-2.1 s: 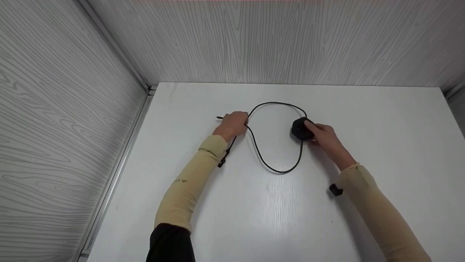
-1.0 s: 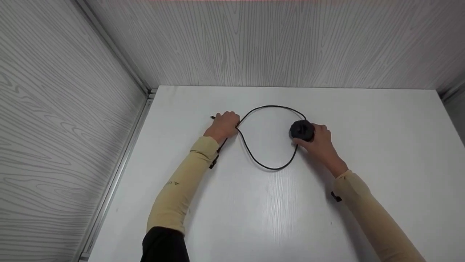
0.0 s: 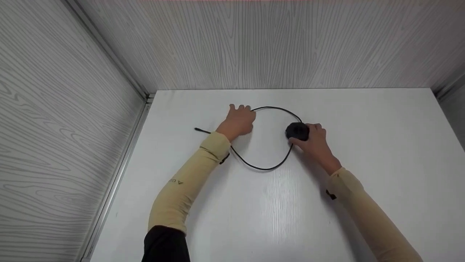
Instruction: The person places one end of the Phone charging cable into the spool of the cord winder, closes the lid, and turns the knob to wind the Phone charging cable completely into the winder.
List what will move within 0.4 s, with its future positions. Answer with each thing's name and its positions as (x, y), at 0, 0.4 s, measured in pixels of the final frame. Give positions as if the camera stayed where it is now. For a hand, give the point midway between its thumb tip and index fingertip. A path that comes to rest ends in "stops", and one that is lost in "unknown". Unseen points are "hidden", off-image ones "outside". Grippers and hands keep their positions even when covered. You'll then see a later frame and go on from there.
left hand: (248, 118) (289, 127)

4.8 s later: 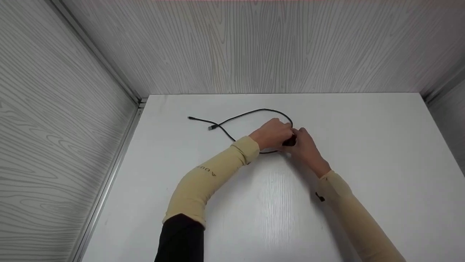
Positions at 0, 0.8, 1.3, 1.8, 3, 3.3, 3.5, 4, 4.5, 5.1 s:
black phone charging cable: (289, 119) (290, 120) (290, 119) (289, 120) (283, 120) (283, 120) (283, 121) (281, 122) (279, 120) (272, 117)

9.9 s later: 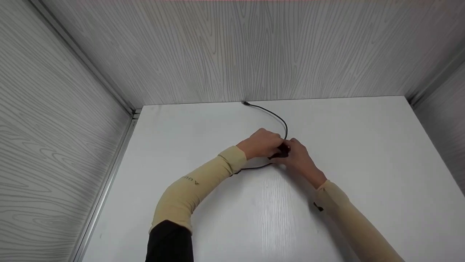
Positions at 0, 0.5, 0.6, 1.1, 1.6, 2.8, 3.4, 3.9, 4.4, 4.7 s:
black round cord winder: (281, 151) (279, 152) (279, 153) (276, 153) (274, 153) stops
black phone charging cable: (286, 130) (286, 130) (287, 131) (287, 131) (287, 131) (296, 142) (303, 144) (306, 146) (309, 151) (320, 167)
left hand: (276, 146) (273, 145) (272, 146) (271, 144) (271, 142) (269, 151) (268, 153) stops
right hand: (271, 150) (274, 143) (275, 143) (275, 142) (272, 143) (264, 150) (263, 153) stops

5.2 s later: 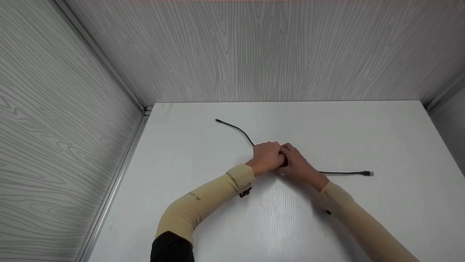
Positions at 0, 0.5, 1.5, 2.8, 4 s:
black phone charging cable: (327, 172) (327, 176) (322, 167) (323, 166) (319, 163)

